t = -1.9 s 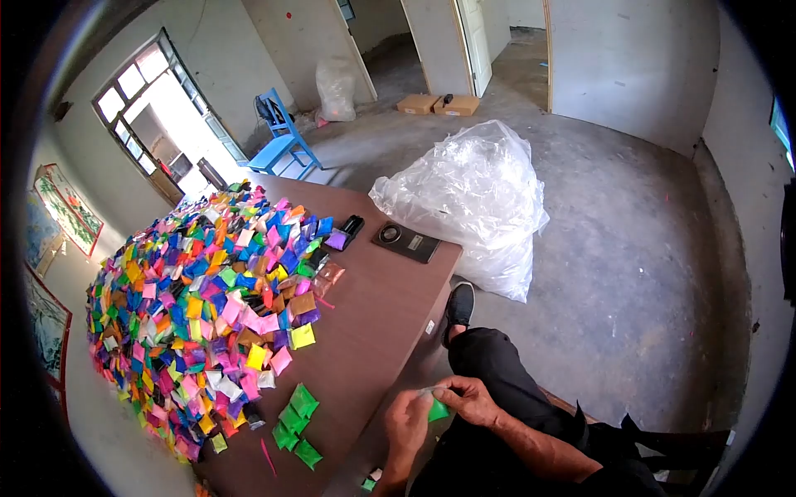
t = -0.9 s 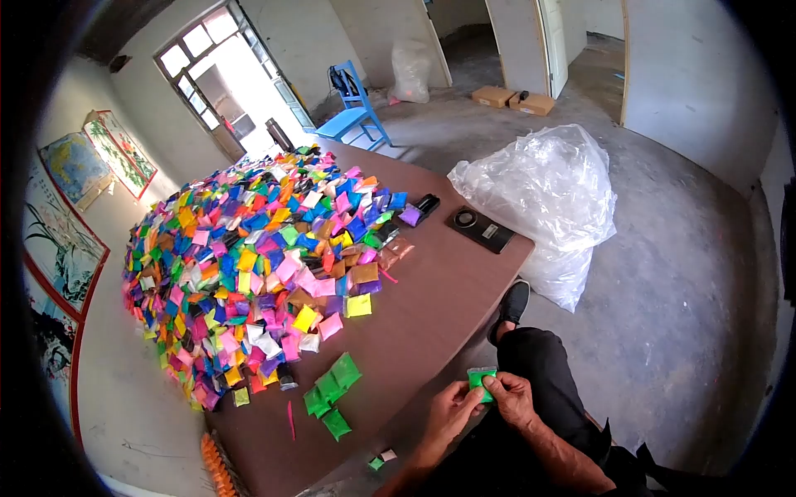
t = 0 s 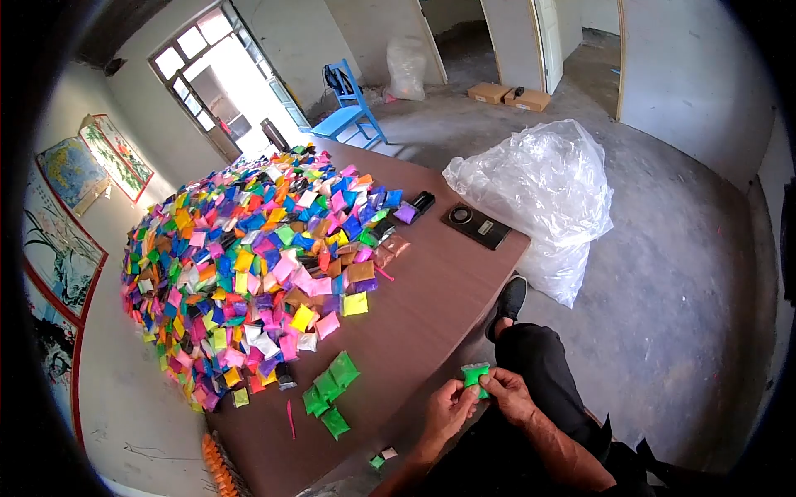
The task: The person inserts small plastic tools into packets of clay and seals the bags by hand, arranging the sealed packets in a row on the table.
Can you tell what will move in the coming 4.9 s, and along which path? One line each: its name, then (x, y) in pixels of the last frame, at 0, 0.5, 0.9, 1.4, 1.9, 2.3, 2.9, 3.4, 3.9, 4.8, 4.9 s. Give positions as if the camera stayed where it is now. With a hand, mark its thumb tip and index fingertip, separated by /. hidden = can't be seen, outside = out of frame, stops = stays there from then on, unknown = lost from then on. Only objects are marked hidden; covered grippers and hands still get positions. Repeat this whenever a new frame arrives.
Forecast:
green clay packet: (476, 379) (475, 383) (473, 388) (473, 393) (471, 385) (475, 380) (476, 378) (477, 380) (474, 387) (476, 392) (476, 397)

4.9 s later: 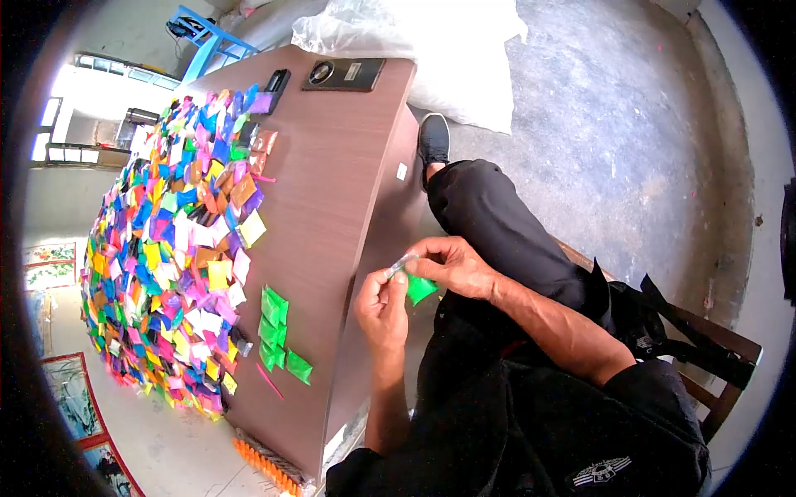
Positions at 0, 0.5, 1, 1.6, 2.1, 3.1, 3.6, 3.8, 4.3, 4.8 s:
green clay packet: (415, 281) (413, 277) (406, 280) (409, 284) (403, 275) (397, 267) (401, 270) (403, 272) (410, 268) (417, 266)
left hand: (400, 276)/(398, 274) (395, 270)/(396, 269) (396, 273)/(394, 270) (394, 269)/(391, 270) (395, 273)/(391, 276) (400, 275)/(396, 270) (413, 277)/(410, 271) (414, 281)/(409, 271) (425, 277)/(421, 275) (423, 277)/(422, 278)
right hand: (410, 264)/(404, 266) (407, 265)/(403, 266) (409, 286)/(407, 281) (411, 291)/(407, 284) (411, 281)/(404, 276) (412, 263)/(402, 265) (410, 265)/(403, 262) stops

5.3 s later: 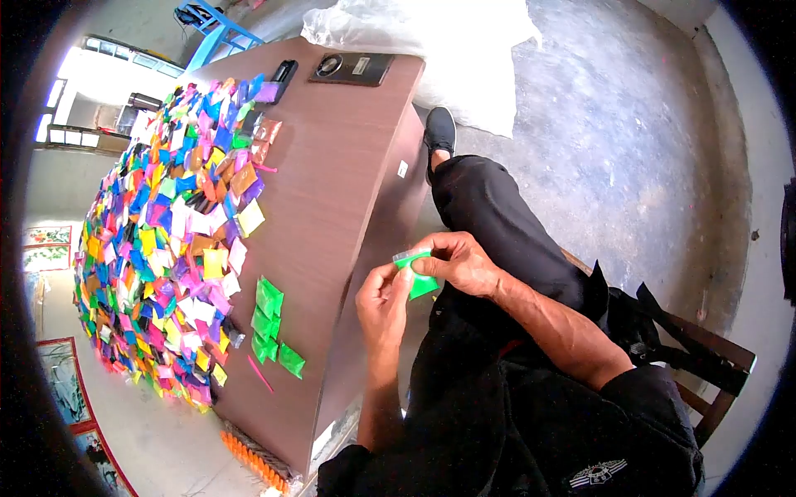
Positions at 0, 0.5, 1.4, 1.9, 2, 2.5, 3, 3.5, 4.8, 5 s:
green clay packet: (417, 271) (416, 275) (410, 264) (410, 264) (412, 263) (411, 266) (411, 277) (416, 281) (405, 261) (402, 262)
left hand: (405, 270)/(403, 266) (399, 267)/(397, 264) (415, 274)/(411, 272) (417, 279)/(413, 279) (419, 277)/(416, 276) (411, 275)/(408, 276) (401, 275)/(394, 274) (405, 272)/(401, 270) (416, 277)/(413, 275) (411, 279)/(408, 277)

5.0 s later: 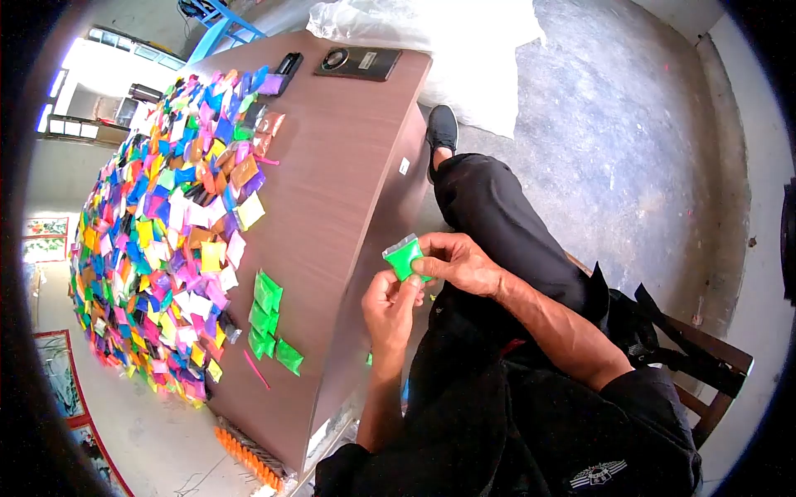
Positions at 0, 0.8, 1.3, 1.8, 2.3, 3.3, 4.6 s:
green clay packet: (405, 258) (415, 272) (423, 279) (381, 278) (302, 259) (311, 245) (346, 191)
pink plastic clay tool: (256, 368) (256, 368) (256, 368) (256, 368) (256, 368) (245, 366) (306, 219)
left hand: (414, 276)/(411, 274) (404, 272)/(400, 268) (405, 272)/(401, 271) (354, 293)/(341, 284) (239, 371)/(236, 370) (243, 367)/(242, 368) (301, 224)/(298, 224)
right hand: (417, 264)/(410, 263) (416, 268)/(409, 265) (416, 263)/(413, 265) (382, 276)/(374, 254) (303, 257)/(293, 233) (331, 262)/(305, 243) (367, 216)/(350, 195)

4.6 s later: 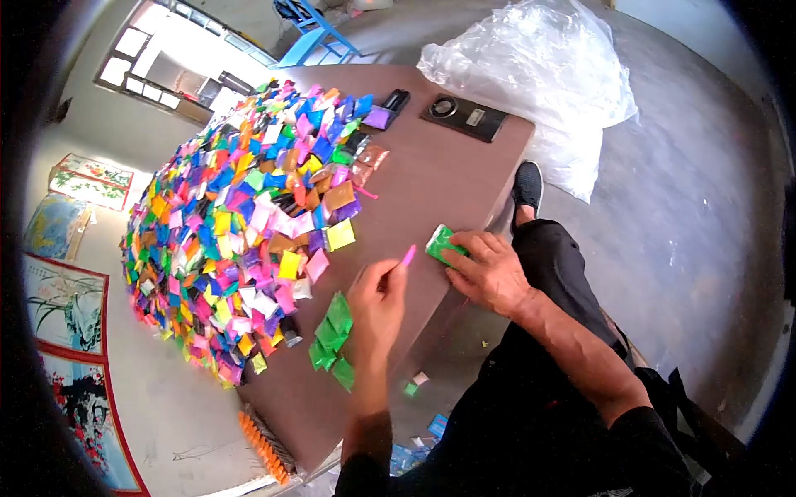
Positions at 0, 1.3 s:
pink plastic clay tool: (403, 263) (437, 254)
left hand: (399, 268)/(395, 267) (430, 256)/(425, 258)

